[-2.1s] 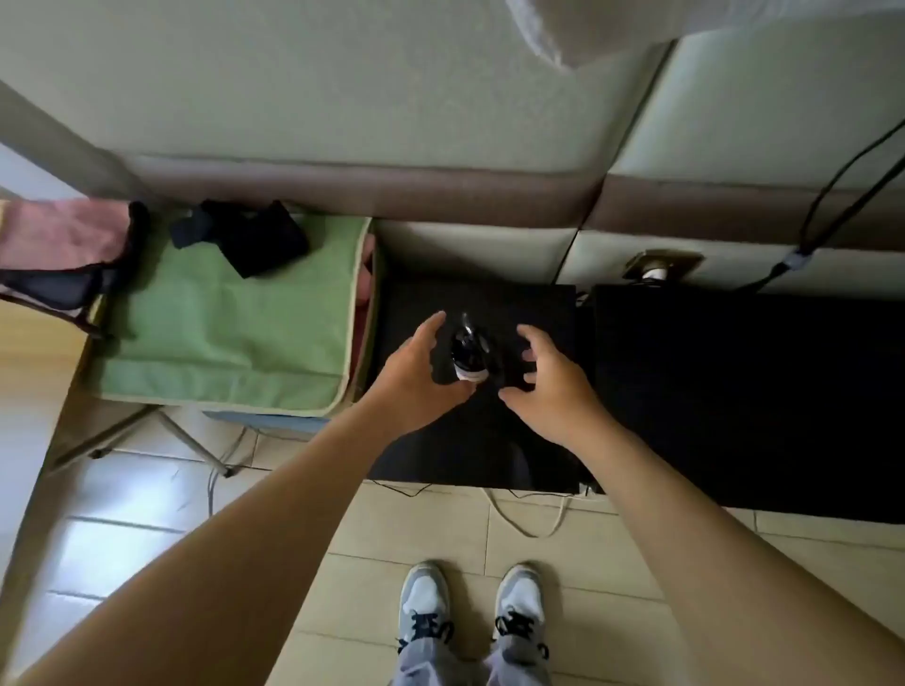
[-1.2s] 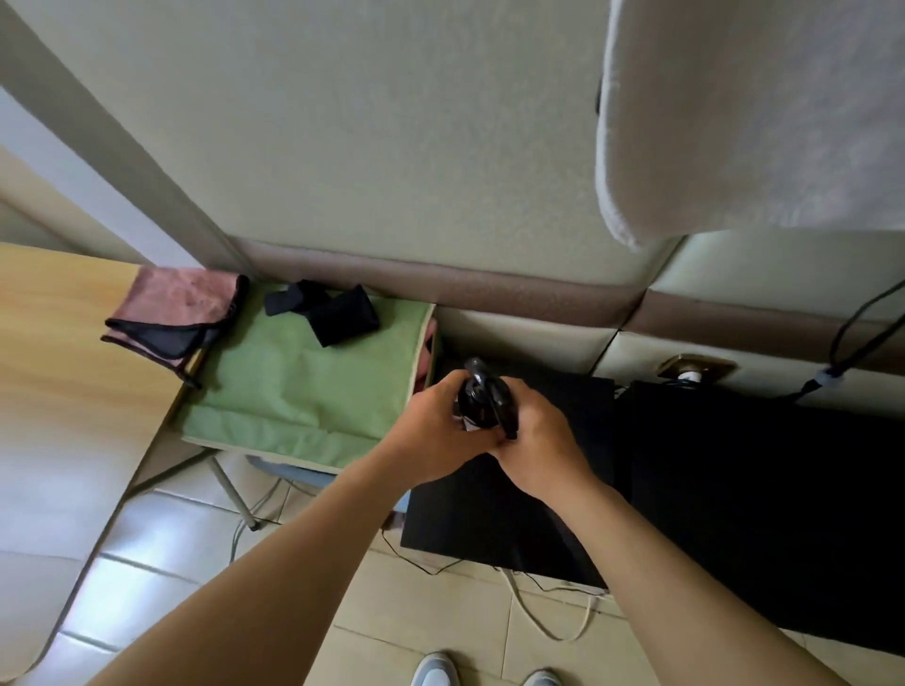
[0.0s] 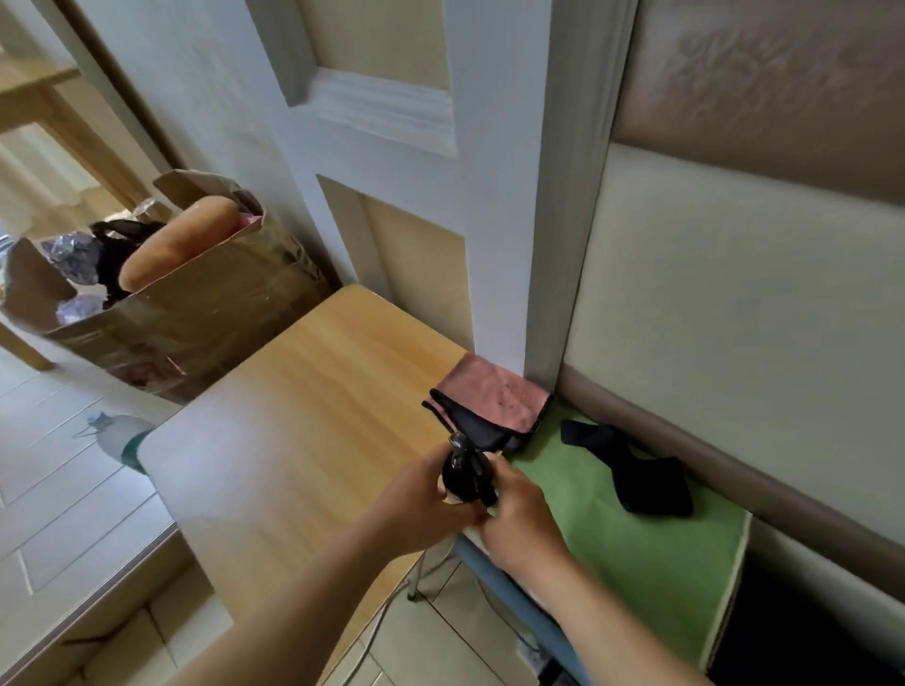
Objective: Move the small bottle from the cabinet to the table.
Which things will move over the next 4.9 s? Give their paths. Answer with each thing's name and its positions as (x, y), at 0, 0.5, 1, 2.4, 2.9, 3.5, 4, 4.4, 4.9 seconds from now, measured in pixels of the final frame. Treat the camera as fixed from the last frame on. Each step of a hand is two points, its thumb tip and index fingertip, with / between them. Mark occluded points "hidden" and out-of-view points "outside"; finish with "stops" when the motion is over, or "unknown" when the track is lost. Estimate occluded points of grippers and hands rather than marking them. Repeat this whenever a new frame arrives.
small bottle with black cap and clip: (467, 475) (421, 341) (421, 317) (454, 366) stops
left hand: (481, 507)/(478, 465) (436, 370)/(433, 342) (434, 344)/(437, 324) (820, 602)/(806, 531) unknown
right hand: (476, 511)/(462, 471) (433, 369)/(423, 352) (430, 348)/(429, 334) outside unknown

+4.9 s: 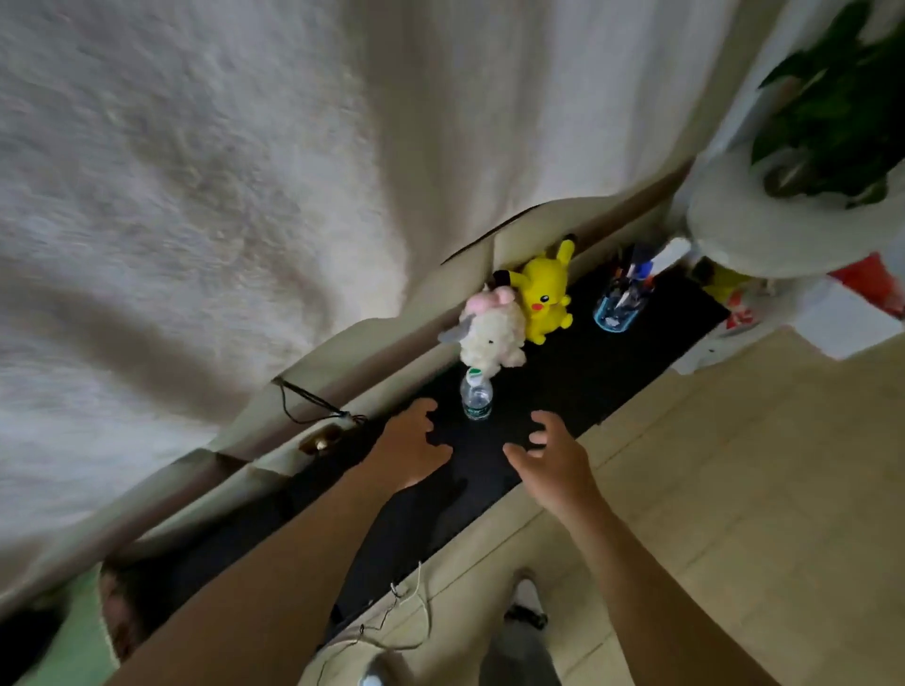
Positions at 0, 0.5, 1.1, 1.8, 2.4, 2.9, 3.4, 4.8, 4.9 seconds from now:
clear water bottle with green label: (477, 395) (477, 395) (475, 391) (349, 478) outside hidden hidden outside outside
left hand: (452, 449)/(435, 405) (482, 411)/(464, 373) (488, 405)/(475, 376) (368, 515)/(334, 445) unknown
right hand: (505, 446)/(530, 414) (491, 413)/(494, 375) (476, 412)/(479, 383) (326, 549)/(335, 452) unknown

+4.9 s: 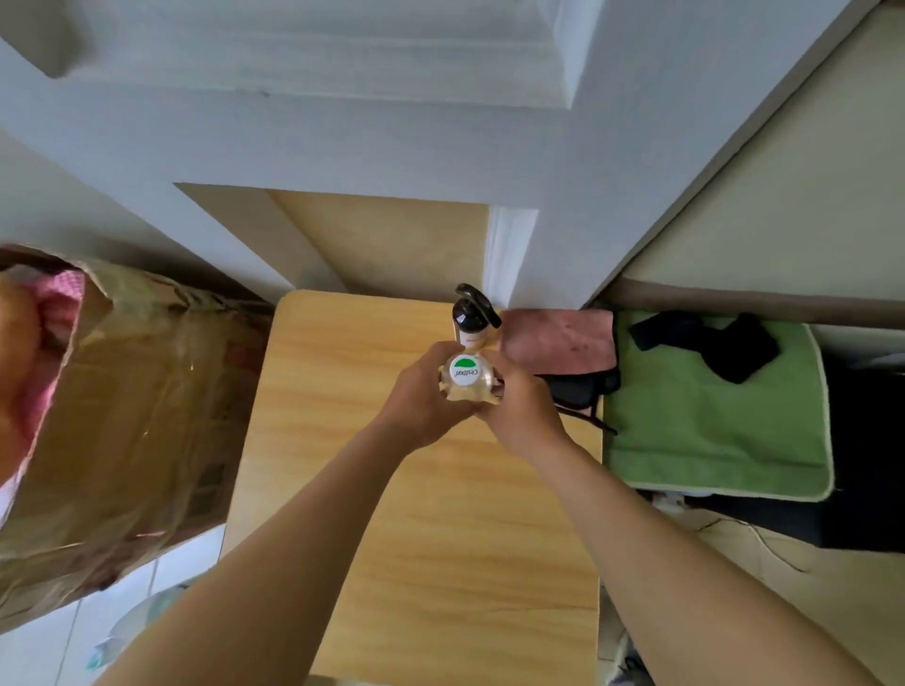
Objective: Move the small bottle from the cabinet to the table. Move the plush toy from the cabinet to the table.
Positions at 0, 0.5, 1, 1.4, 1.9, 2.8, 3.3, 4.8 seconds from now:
left hand: (480, 408)/(467, 354) (483, 394)/(468, 341) (459, 405)/(443, 382) outside unknown
right hand: (465, 406)/(470, 360) (471, 394)/(477, 348) (603, 386)/(611, 339) outside unknown

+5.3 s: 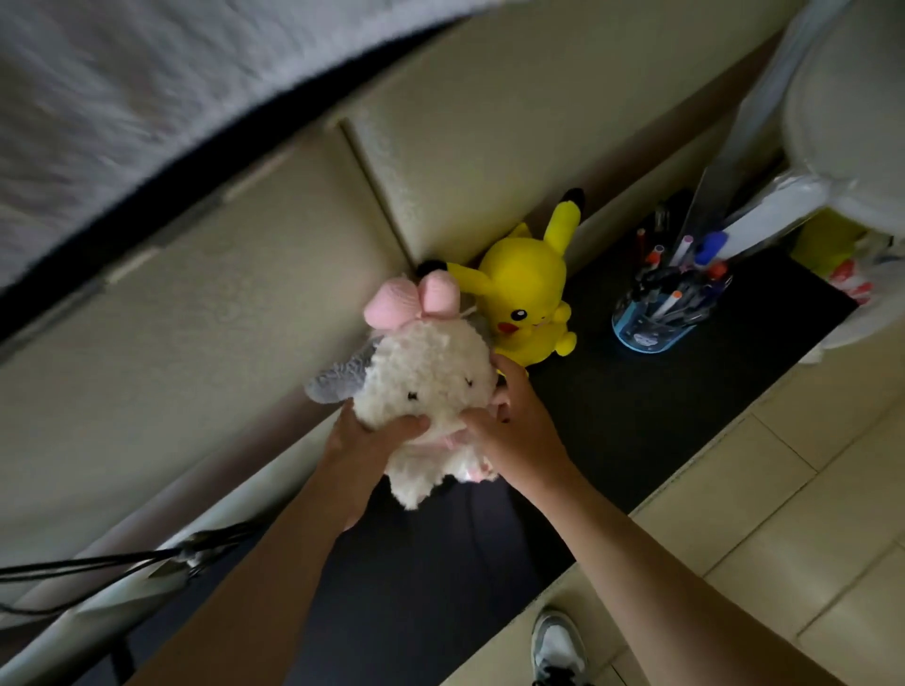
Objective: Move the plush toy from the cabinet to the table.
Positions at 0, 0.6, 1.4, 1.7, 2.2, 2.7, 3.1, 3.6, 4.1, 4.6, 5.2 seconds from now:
white plush toy with pink bow: (427, 396) outside hidden hidden hidden hidden hidden hidden outside outside outside
left hand: (430, 424)/(413, 389) outside unknown

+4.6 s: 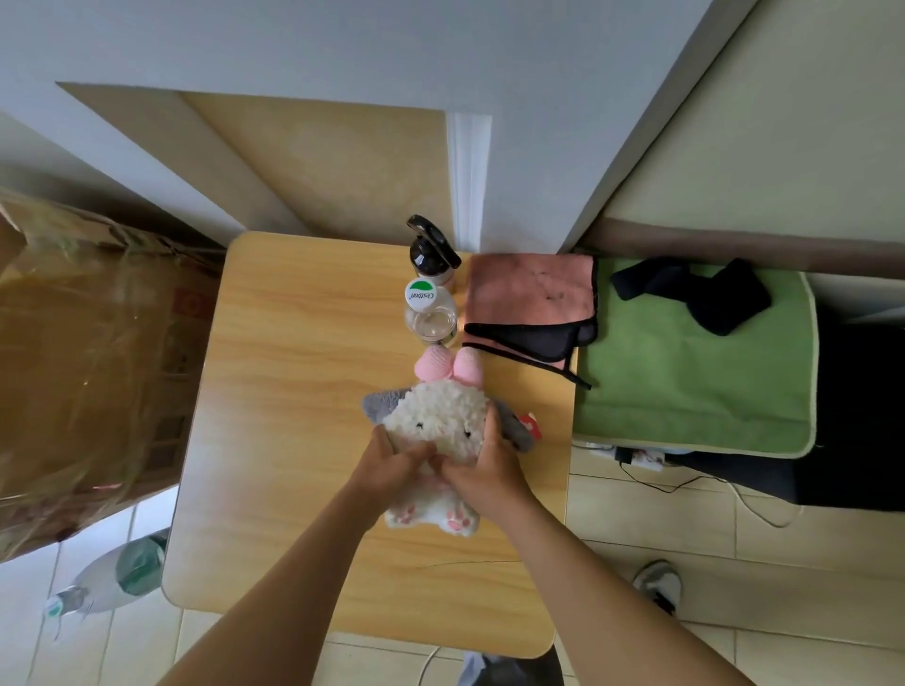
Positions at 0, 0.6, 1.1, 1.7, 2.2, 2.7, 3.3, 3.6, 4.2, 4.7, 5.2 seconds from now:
left hand: (428, 452)/(410, 435) (440, 437)/(386, 396) outside unknown
right hand: (424, 455)/(488, 397) (529, 445)/(597, 366) outside unknown

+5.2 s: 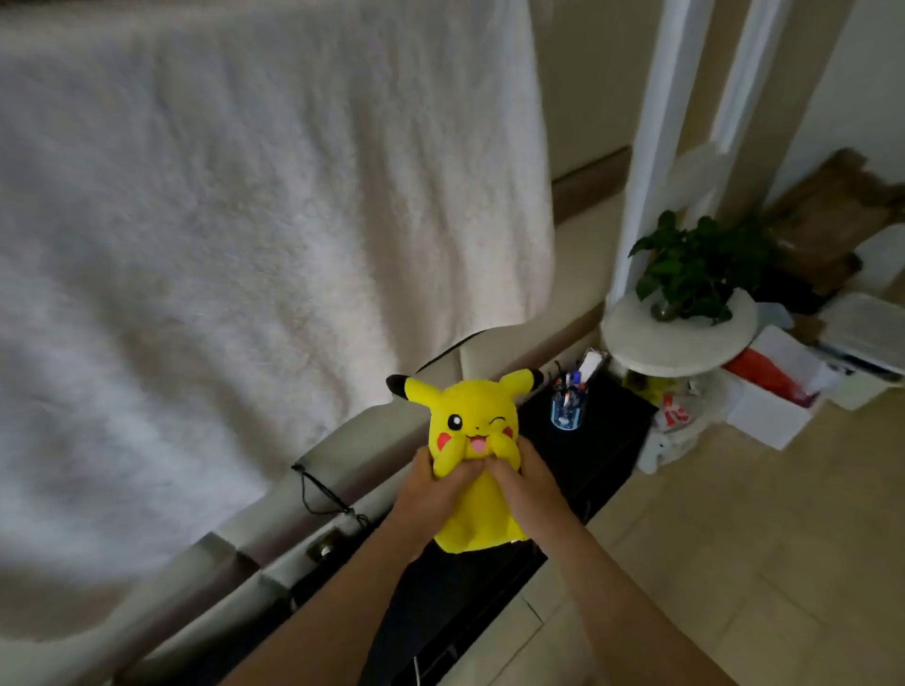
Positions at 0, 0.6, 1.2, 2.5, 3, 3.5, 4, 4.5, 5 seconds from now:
yellow Pikachu plush toy: (475, 460) (254, 599) outside outside outside outside outside outside outside
left hand: (488, 455)/(462, 447) (249, 606)/(234, 575) outside outside outside outside outside outside outside
right hand: (477, 445)/(485, 426) (242, 591)/(266, 543) outside outside outside outside outside outside outside

